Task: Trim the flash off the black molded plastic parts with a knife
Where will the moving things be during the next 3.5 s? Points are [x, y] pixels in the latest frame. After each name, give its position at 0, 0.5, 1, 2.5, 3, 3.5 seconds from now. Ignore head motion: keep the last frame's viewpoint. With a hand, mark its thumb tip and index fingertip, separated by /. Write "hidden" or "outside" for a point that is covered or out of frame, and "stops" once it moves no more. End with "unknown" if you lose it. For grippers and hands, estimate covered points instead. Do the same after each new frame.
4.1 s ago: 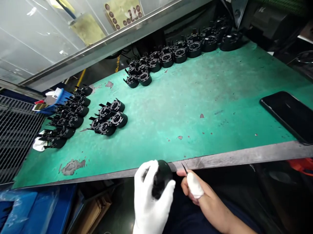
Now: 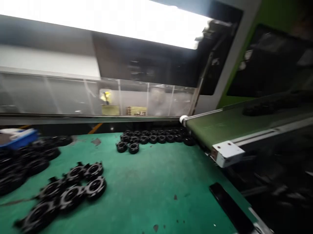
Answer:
small trimming knife: hidden [186, 136] outside [150, 225] [152, 214] [169, 201]
round black plastic part: [189, 140] [188, 138] [146, 231] outside outside outside

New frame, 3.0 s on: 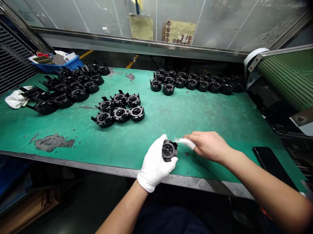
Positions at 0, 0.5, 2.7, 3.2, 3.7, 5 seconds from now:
small trimming knife: [180, 141] [196, 138] [191, 87] [169, 127] [210, 167] [181, 154]
round black plastic part: [169, 151] [169, 153] hidden hidden hidden [31, 107]
round black plastic part: [168, 89] [168, 89] [168, 89] [161, 125] hidden [160, 150]
left hand: [174, 158]/[165, 136] [177, 164]/[163, 136] unknown
right hand: [196, 140]/[189, 136] [201, 145]/[196, 138] [190, 90]/[191, 87] [169, 122]/[170, 118] [221, 180]/[208, 168] [193, 160]/[184, 153]

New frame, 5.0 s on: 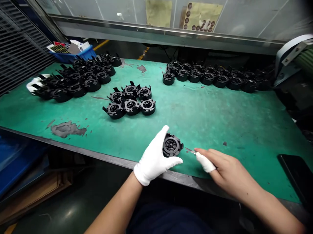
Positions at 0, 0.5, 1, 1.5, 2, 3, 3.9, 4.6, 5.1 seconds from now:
small trimming knife: [194, 152] [204, 134] [199, 145] [202, 124] [196, 148] [186, 170] [188, 170] [193, 169] [181, 161]
round black plastic part: [171, 146] [172, 144] [167, 140] [169, 137] [169, 149] [177, 164] [179, 163] [180, 164] [176, 158]
left hand: [180, 162]/[166, 129] [178, 154]/[171, 130] [165, 150]/[154, 119] [175, 147]/[168, 125] [173, 162]/[172, 131] [191, 180]/[174, 149] [193, 181]/[180, 148] [192, 176]/[181, 148] [186, 176]/[173, 138]
right hand: [208, 161]/[197, 152] [219, 145]/[209, 137] [209, 153]/[198, 147] [216, 133]/[206, 127] [205, 155]/[193, 146] [207, 189]/[193, 170] [208, 188]/[194, 169] [210, 190]/[196, 171] [197, 171]/[186, 162]

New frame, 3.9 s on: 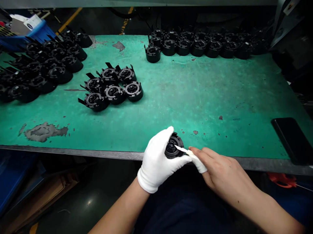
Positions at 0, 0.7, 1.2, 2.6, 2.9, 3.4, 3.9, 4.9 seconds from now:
small trimming knife: [184, 150] [188, 149] [176, 144] [180, 137] [185, 145] [183, 144] [191, 137] [192, 143]
round black plastic part: [173, 146] [174, 147] [169, 142] [168, 141] [168, 141] [168, 138] [178, 140] [179, 140]
left hand: [189, 160]/[172, 130] [188, 156]/[173, 130] [182, 157]/[164, 121] [182, 154]/[167, 124] [184, 155]/[167, 125] [184, 151]/[161, 126] [192, 160]/[164, 127] [193, 151]/[175, 126]
right hand: [205, 163]/[190, 149] [206, 166]/[192, 150] [193, 150]/[181, 143] [200, 144]/[182, 133] [207, 154]/[186, 143] [195, 158]/[180, 146] [209, 144]/[192, 136] [213, 153]/[194, 142]

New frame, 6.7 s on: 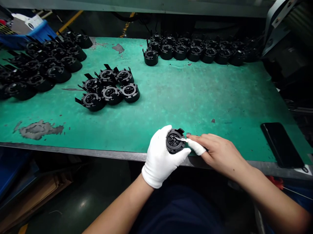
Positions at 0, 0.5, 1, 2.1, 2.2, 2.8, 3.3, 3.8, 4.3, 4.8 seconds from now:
small trimming knife: [184, 140] [186, 136] [188, 144] [186, 138] [186, 139] [188, 153] [186, 153] [184, 144] [185, 138] [185, 140]
round black plastic part: [175, 141] [176, 141] [177, 141] [171, 137] [171, 138] [175, 144] [177, 144] [168, 137] [173, 139] [175, 139]
left hand: [187, 149]/[172, 127] [187, 148]/[172, 128] [189, 148]/[172, 128] [177, 154]/[178, 124] [180, 154]/[178, 124] [190, 155]/[174, 128] [186, 156]/[176, 125] [180, 149]/[166, 119] [185, 145]/[168, 125] [184, 144]/[169, 126]
right hand: [198, 146]/[188, 138] [198, 142]/[188, 134] [204, 153]/[194, 144] [203, 143]/[189, 137] [203, 144]/[191, 137] [203, 162]/[187, 154] [204, 160]/[189, 159] [197, 148]/[186, 142] [200, 146]/[189, 136] [196, 147]/[187, 139]

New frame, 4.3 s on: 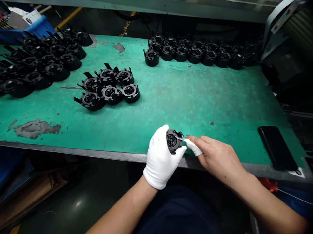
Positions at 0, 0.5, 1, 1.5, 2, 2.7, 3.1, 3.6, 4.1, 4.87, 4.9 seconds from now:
small trimming knife: [184, 140] [184, 141] [184, 137] [189, 147] [186, 148] [185, 149] [183, 160] [172, 178] [224, 155] [175, 138] [177, 135]
round black plastic part: [173, 141] [174, 141] [176, 142] [173, 142] [173, 144] [175, 144] [167, 143] [166, 144] [167, 147] [160, 132] [160, 131]
left hand: [184, 147]/[168, 127] [184, 146]/[169, 128] [183, 146]/[169, 129] [182, 154]/[172, 126] [183, 155]/[177, 126] [182, 158]/[181, 127] [177, 151]/[161, 128] [178, 152]/[158, 129] [170, 153]/[163, 129] [168, 139]/[157, 116] [168, 140]/[157, 116]
right hand: [199, 148]/[189, 138] [195, 149]/[187, 141] [198, 148]/[187, 137] [201, 156]/[188, 148] [203, 159]/[186, 151] [201, 154]/[190, 156] [189, 168]/[179, 164] [171, 179]/[165, 188] [226, 158]/[215, 164] [187, 140]/[178, 133] [188, 139]/[178, 132]

